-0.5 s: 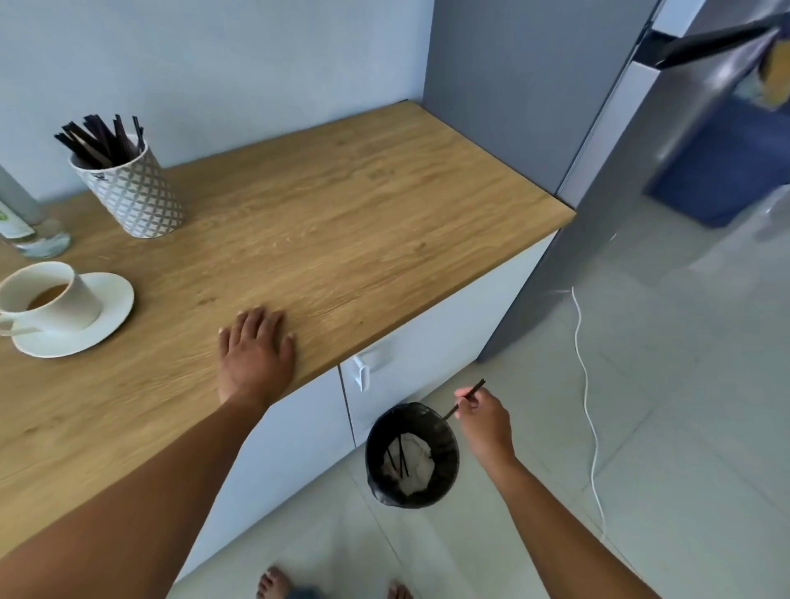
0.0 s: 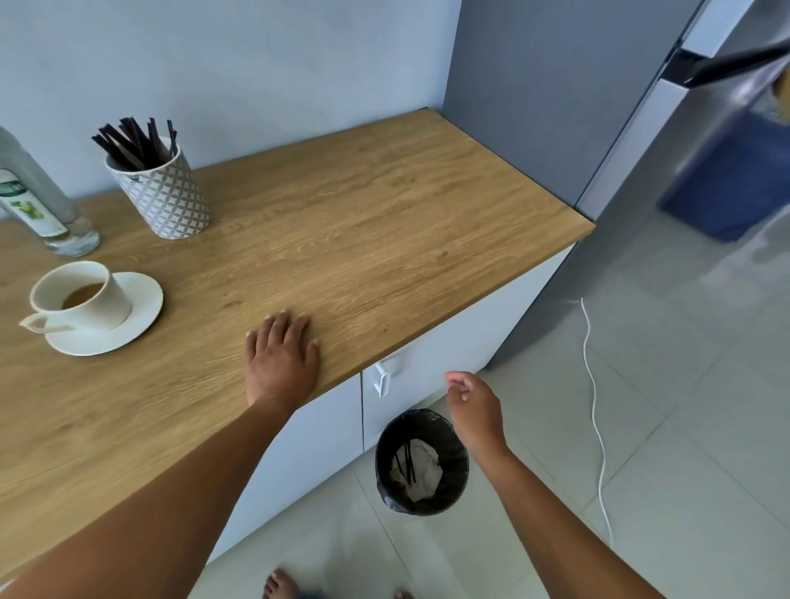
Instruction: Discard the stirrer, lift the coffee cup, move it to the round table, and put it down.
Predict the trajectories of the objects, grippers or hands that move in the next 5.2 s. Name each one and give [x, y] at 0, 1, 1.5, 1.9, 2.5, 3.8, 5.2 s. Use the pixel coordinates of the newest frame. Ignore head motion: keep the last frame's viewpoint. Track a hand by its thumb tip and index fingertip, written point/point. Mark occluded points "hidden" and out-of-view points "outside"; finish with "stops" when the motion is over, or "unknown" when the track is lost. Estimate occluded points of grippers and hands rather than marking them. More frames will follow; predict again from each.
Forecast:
white coffee cup: [79, 299] [79, 299] [92, 295] [94, 294] [97, 298] outside hidden
white saucer: [107, 316] [107, 316] [108, 316] [111, 316] [115, 320] outside hidden
left hand: [315, 339]/[304, 318] [16, 349]/[10, 332] [41, 329]/[33, 317] [51, 327]/[46, 319] [49, 342]/[54, 330] outside unknown
right hand: [454, 385]/[444, 375] [142, 317]/[150, 295] [149, 286]/[167, 280] [154, 286]/[154, 283] [143, 283]/[142, 278] outside unknown

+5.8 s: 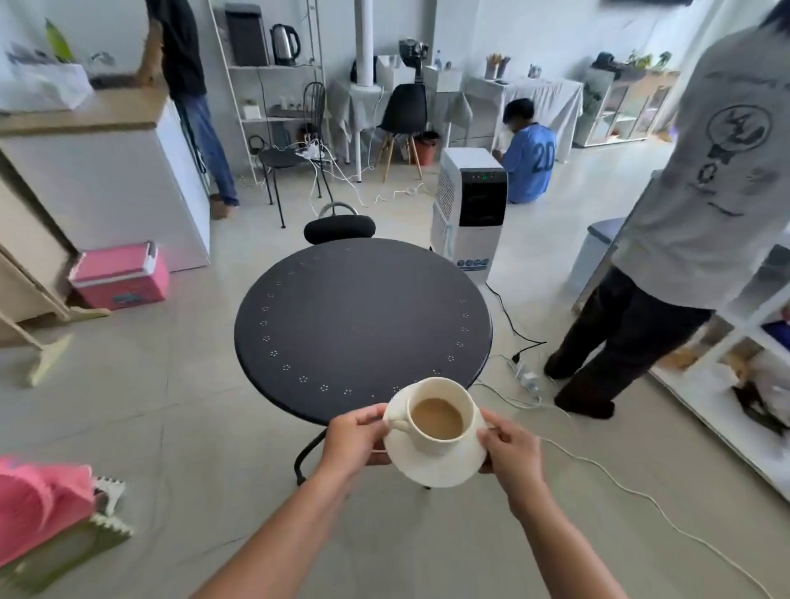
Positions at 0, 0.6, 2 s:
white coffee cup: [438, 416] [376, 316] [354, 285]
white saucer: [434, 440] [374, 330] [354, 290]
left hand: [390, 428]/[403, 413] [340, 325]/[346, 317] [329, 293]/[333, 287]
right hand: [485, 437]/[471, 410] [408, 325]/[397, 308] [378, 286]/[368, 278]

